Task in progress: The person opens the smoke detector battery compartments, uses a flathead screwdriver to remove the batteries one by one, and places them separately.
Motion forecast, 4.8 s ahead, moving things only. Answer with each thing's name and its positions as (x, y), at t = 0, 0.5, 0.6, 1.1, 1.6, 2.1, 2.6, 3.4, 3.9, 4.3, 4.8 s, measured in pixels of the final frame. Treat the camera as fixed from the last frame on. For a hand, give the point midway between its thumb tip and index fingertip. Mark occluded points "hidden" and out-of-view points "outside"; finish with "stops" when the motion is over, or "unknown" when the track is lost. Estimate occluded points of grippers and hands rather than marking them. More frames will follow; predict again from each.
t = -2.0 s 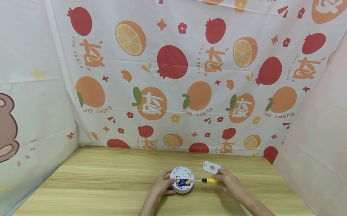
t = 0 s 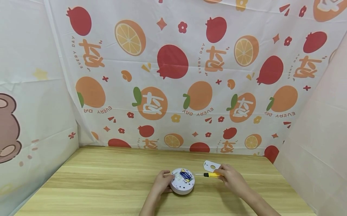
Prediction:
yellow-handled screwdriver: (209, 175) (206, 174) (205, 173) (204, 173) (197, 172) (198, 172) (204, 172) (207, 181) (207, 182) (208, 181) (210, 181)
right hand: (207, 177) (205, 174) (205, 173) (203, 171) (194, 168) (194, 166) (202, 171) (206, 183) (204, 185) (205, 185) (207, 185)

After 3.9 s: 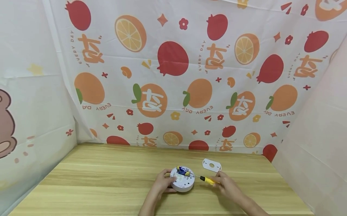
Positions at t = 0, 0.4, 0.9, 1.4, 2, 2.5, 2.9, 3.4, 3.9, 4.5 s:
yellow-handled screwdriver: (205, 179) (206, 179) (209, 179) (212, 177) (215, 173) (222, 168) (227, 165) (234, 165) (237, 169) (236, 170)
blue and gold battery: (184, 170) (184, 170) (184, 170) (186, 171) (187, 175) (187, 178) stops
left hand: (166, 176) (166, 176) (165, 175) (161, 173) (161, 171) (161, 172) stops
right hand: (203, 183) (203, 182) (206, 183) (208, 180) (212, 176) (219, 171) (224, 170) (231, 170) (234, 174) (233, 176)

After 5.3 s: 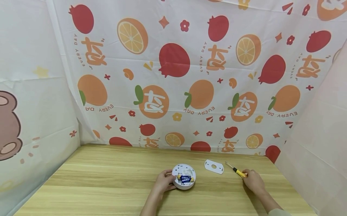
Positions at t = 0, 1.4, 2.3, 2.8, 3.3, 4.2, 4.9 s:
blue and gold battery: (188, 180) (188, 180) (187, 180) (187, 181) (188, 180) (196, 176) (207, 175)
right hand: (235, 177) (206, 172) (183, 180) (181, 182) (181, 182) (189, 178) (200, 177)

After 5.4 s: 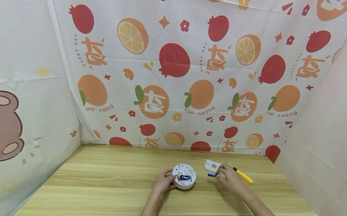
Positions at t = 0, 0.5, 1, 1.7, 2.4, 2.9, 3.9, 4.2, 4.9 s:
blue and gold battery: (214, 175) (218, 176) (220, 178) stops
right hand: (207, 178) (211, 179) (214, 181) (214, 183) (211, 178) (194, 176) (176, 179) (177, 178) (179, 176)

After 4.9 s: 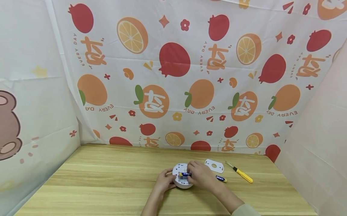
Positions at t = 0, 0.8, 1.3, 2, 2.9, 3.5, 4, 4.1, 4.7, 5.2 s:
blue and gold battery: (185, 175) (192, 173) (200, 172) (211, 170) (223, 171) (231, 175) stops
right hand: (179, 176) (186, 175) (193, 174) (204, 172) (217, 174) (225, 178) (226, 181) (226, 180) (218, 170) (208, 167)

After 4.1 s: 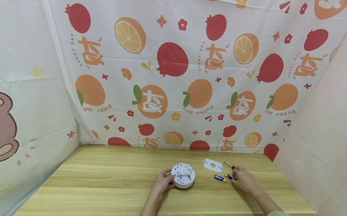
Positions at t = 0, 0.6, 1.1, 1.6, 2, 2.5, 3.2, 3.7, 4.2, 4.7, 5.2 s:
white cover plate: (213, 166) (213, 166) (213, 166) (211, 165) (211, 165) (211, 162) (204, 163) (199, 165) (195, 168) (192, 168) (191, 167)
right hand: (225, 180) (216, 169) (207, 167) (206, 170) (206, 170) (205, 166) (198, 167) (194, 169) (189, 170) (186, 172) (186, 172)

